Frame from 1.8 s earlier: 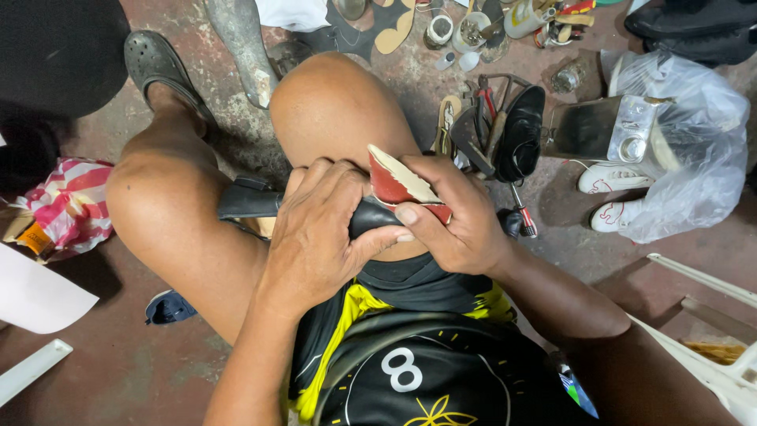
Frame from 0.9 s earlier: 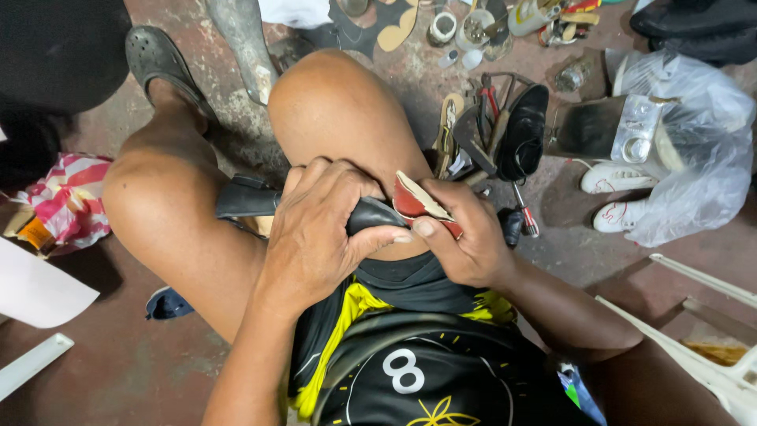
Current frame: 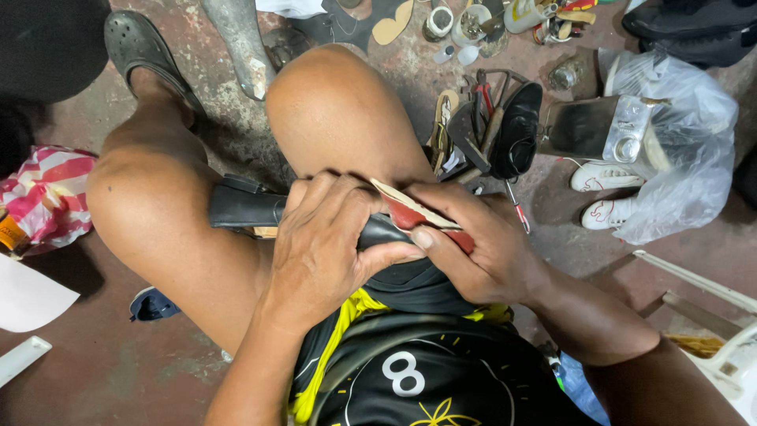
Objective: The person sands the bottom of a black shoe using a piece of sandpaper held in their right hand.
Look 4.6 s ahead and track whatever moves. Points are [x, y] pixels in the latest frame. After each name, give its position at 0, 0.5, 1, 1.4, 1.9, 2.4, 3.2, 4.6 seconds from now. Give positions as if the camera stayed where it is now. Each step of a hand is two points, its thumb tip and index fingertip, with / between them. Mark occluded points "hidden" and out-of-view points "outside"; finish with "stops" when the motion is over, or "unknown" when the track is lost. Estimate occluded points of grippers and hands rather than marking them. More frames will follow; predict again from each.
black heeled shoe: [319, 219] [316, 216] [311, 219] [312, 217] [334, 226] [351, 238] [344, 232] [377, 240]
folded red sandpaper: [418, 214] [398, 199] [411, 210] [400, 202] [432, 172] [424, 181] [400, 167] [408, 200]
left hand: [418, 251]/[384, 205] [417, 249]/[380, 202] [412, 245]/[378, 200] [411, 245]/[375, 200] [418, 275]/[379, 217] [368, 258]/[346, 211] [315, 196]/[311, 184] [413, 249]/[395, 209]
right hand: [416, 227]/[407, 185] [408, 221]/[395, 183] [405, 217]/[395, 179] [401, 216]/[391, 175] [436, 206]/[422, 143] [431, 218]/[403, 169] [402, 202]/[383, 157] [411, 217]/[399, 183]

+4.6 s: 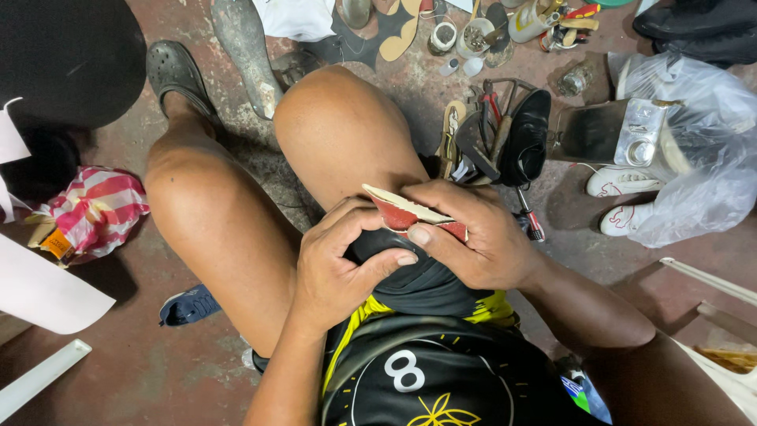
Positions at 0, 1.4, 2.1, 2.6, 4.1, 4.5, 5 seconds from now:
black heeled shoe: [378, 251] [398, 250] [393, 263] [391, 261] [386, 264] [385, 260] [382, 260]
folded red sandpaper: [408, 212] [425, 165] [405, 188] [402, 181] [419, 209] [414, 206] [407, 201]
left hand: [413, 259]/[396, 221] [407, 245]/[400, 222] [387, 225]/[387, 206] stops
right hand: [411, 228]/[399, 196] [438, 184]/[415, 150] [418, 209]/[420, 196] [413, 215]/[410, 195] [417, 219]/[405, 185] stops

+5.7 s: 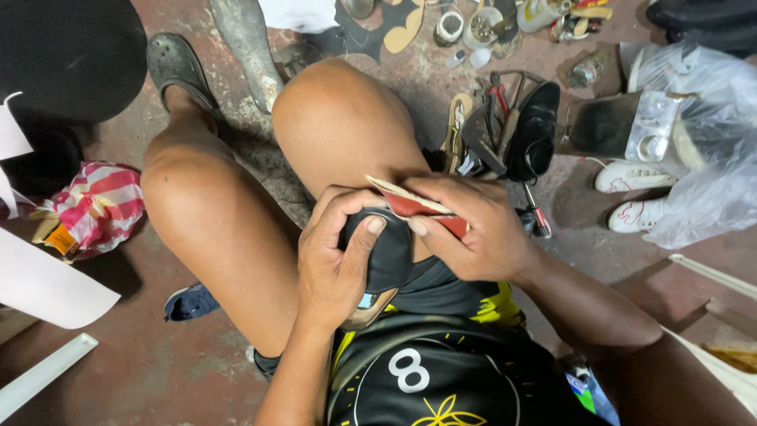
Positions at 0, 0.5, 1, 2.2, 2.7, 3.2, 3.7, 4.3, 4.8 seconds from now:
folded red sandpaper: [413, 205] [403, 201] [408, 201] [401, 208] [387, 186] [396, 202] [378, 185] [395, 193] [387, 203]
left hand: [381, 217]/[378, 201] [381, 215]/[380, 200] [376, 217]/[376, 202] [359, 219]/[361, 207] [364, 219]/[366, 207] stops
right hand: [413, 219]/[408, 180] [409, 222]/[406, 183] [414, 221]/[409, 183] [394, 221]/[389, 184] [395, 210]/[396, 180] [397, 222]/[389, 187] [390, 214]/[384, 176] [395, 219]/[390, 190] [396, 227]/[388, 187]

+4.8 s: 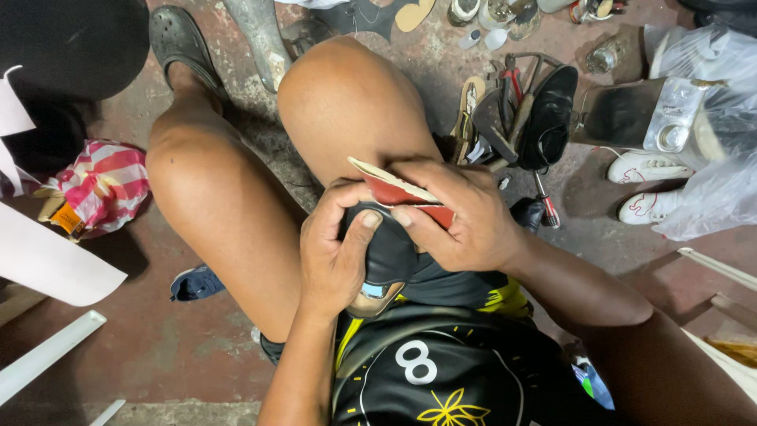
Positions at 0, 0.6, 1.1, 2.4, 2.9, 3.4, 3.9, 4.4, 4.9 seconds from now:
black heeled shoe: [382, 252] [376, 263] [357, 289] [397, 264] stops
folded red sandpaper: [397, 192] [446, 185] [402, 208] [417, 208] [414, 200] [410, 197] [426, 201] [404, 197] [420, 206]
left hand: [376, 213]/[378, 199] [362, 221]/[368, 210] [339, 268]/[342, 253] [418, 243]/[413, 216] [424, 241]/[415, 217] stops
right hand: [406, 217]/[399, 175] [447, 219]/[444, 165] [407, 244]/[386, 210] [428, 225]/[418, 190] [426, 219]/[412, 195] [428, 217]/[417, 190] [427, 215]/[417, 186] [421, 217]/[409, 187] [431, 219]/[419, 192]

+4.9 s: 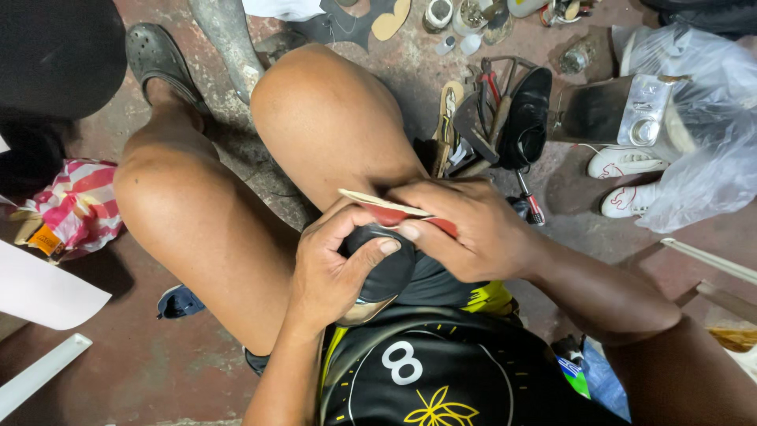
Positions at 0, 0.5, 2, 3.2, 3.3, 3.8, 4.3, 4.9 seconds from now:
folded red sandpaper: [394, 212] [400, 210] [368, 196] [363, 189] [366, 195] [390, 211] [371, 203] [379, 208]
right hand: [405, 224]/[392, 198] [417, 229]/[403, 207] [385, 217]/[367, 186] [383, 211]/[373, 196] [383, 215]/[370, 193] [389, 223]/[372, 193] [396, 227]/[381, 199] [397, 229]/[382, 203]

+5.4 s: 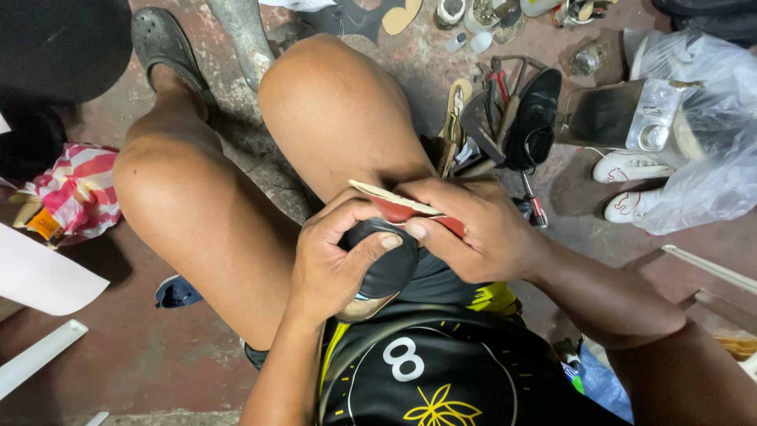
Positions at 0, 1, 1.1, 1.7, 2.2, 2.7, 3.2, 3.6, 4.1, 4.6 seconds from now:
black heeled shoe: [380, 266] [376, 264] [375, 264] [375, 275] [368, 290] [376, 297] [383, 301] [387, 301] [379, 274] [382, 266]
folded red sandpaper: [401, 207] [393, 204] [401, 208] [391, 160] [377, 197] [383, 213] [383, 235] [395, 248] [396, 191] [389, 205]
left hand: [398, 237]/[392, 216] [392, 236]/[386, 215] [390, 235]/[386, 214] [380, 262]/[382, 242] [356, 264]/[358, 245] [367, 279]/[368, 256] [373, 287]/[379, 244] [377, 282]/[375, 251] [388, 264]/[384, 239] [398, 243]/[393, 219]
right hand: [409, 220]/[395, 192] [404, 219]/[390, 190] [404, 220]/[392, 190] [400, 209]/[393, 172] [382, 262]/[357, 182] [392, 269]/[359, 197] [400, 289]/[356, 232] [420, 292]/[385, 252] [416, 234]/[389, 206] [407, 230]/[393, 201]

